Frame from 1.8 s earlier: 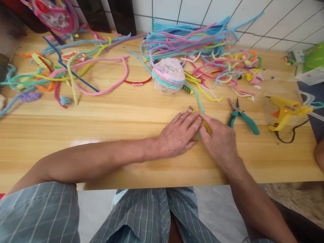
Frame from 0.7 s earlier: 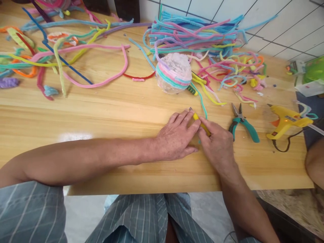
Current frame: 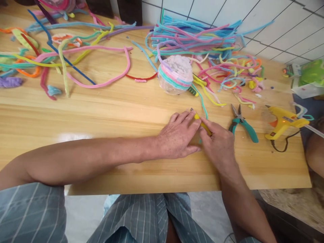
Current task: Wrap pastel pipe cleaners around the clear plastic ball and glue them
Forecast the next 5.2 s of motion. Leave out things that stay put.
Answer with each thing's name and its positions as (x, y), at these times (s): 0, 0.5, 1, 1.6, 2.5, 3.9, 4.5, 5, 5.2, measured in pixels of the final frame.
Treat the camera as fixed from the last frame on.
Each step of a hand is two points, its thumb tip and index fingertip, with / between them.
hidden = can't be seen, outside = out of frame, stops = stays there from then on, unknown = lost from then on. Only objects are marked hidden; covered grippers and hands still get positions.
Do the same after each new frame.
right hand: (201, 127)/(195, 118) (204, 128)/(200, 119) (199, 127)/(193, 117) (201, 126)/(192, 114) stops

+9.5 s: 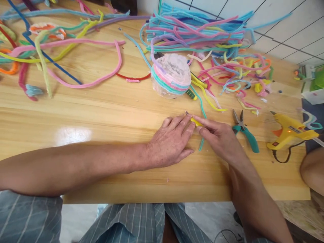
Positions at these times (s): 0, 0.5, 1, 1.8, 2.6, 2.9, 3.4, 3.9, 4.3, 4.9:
left hand: (191, 148)/(193, 124) (193, 149)/(194, 124) (192, 148)/(194, 123) (192, 151)/(192, 137) (191, 149)/(189, 141) (189, 150)/(193, 130) (191, 153)/(191, 129) (191, 151)/(192, 127) (191, 150)/(191, 127) (191, 152)/(193, 129)

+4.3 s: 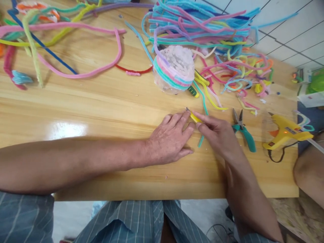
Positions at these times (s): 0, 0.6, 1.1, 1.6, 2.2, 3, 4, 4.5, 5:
yellow utility knife: (196, 119) (199, 121) (195, 124) (194, 122) (194, 125) (192, 123) stops
right hand: (197, 123)/(189, 113) (199, 124)/(191, 113) (196, 130)/(190, 118) (195, 127)/(188, 115) (194, 130)/(187, 119) (192, 128)/(185, 115) stops

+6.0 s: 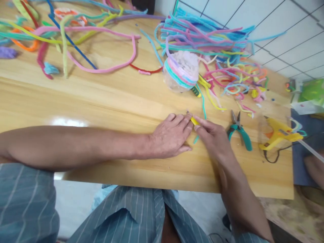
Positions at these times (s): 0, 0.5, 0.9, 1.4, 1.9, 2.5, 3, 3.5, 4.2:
left hand: (190, 145)/(190, 122) (191, 144)/(189, 120) (188, 144)/(190, 124) (199, 117)/(190, 129) (205, 116)/(191, 130) (187, 147)/(196, 127) (187, 143)/(191, 123) (189, 142)/(191, 120) (188, 142)/(189, 120)
right hand: (194, 125)/(188, 114) (192, 124)/(189, 113) (194, 126)/(187, 117) (195, 129)/(193, 115) (195, 125)/(198, 138) (197, 128)/(191, 119) (194, 127)/(188, 116) (193, 124)/(188, 115) (192, 123)/(186, 114)

